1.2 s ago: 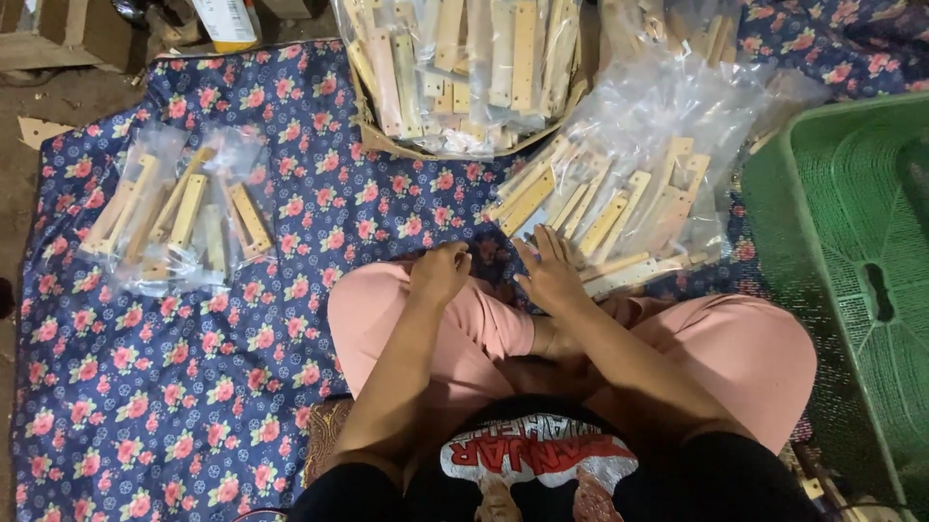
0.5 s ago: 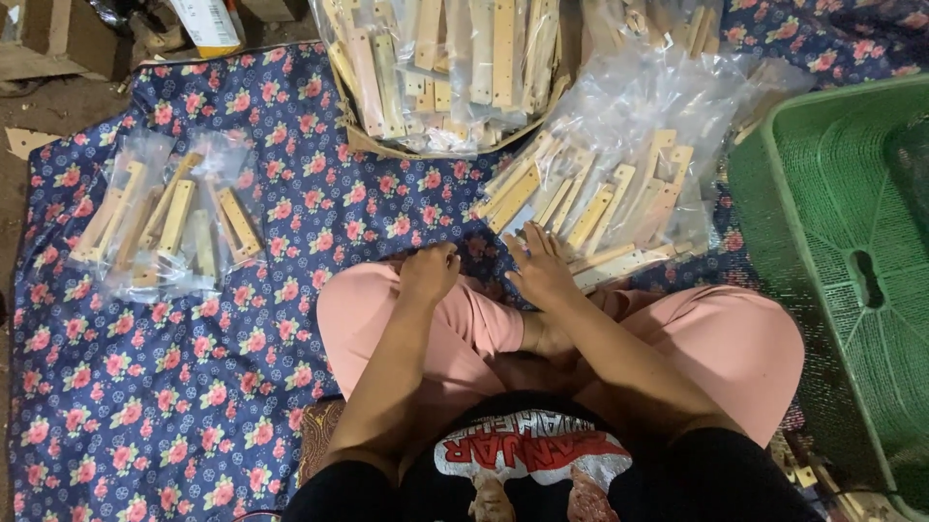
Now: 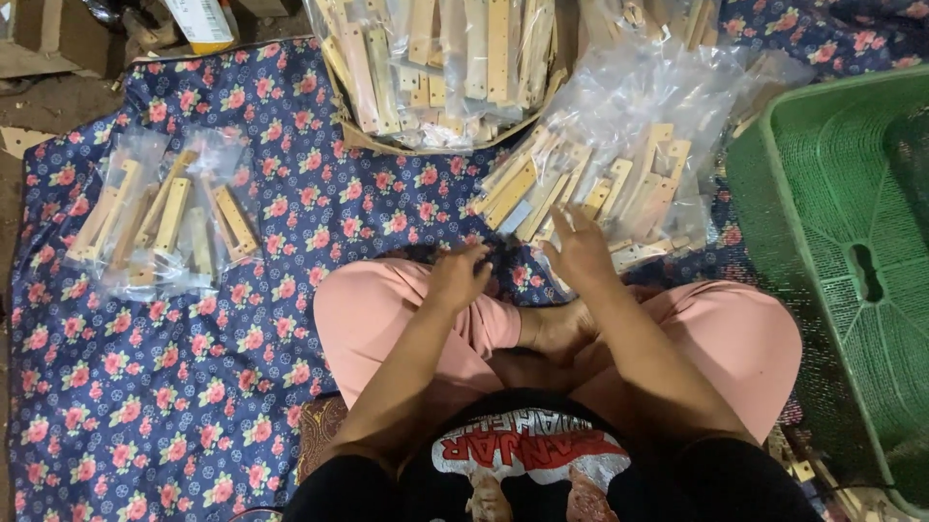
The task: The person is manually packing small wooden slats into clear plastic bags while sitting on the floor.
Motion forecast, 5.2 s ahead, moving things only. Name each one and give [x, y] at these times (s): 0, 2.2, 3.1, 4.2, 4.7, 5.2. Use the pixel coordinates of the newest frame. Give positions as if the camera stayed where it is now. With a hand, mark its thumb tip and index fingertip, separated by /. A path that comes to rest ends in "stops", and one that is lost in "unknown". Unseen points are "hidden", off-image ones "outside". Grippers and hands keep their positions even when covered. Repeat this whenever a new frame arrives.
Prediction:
clear plastic bag of wooden slats: [639, 254] [899, 143] [777, 117] [795, 139] stops
left hand: [487, 271]/[486, 254] [539, 265]/[511, 229] [532, 267]/[509, 231] [535, 209]/[512, 172] [543, 231]/[514, 186] [506, 239]/[451, 194]
right hand: [542, 245]/[551, 207] outside [744, 137]/[811, 107] [586, 163]/[583, 158] [589, 165]/[589, 156] [623, 186]/[630, 166]

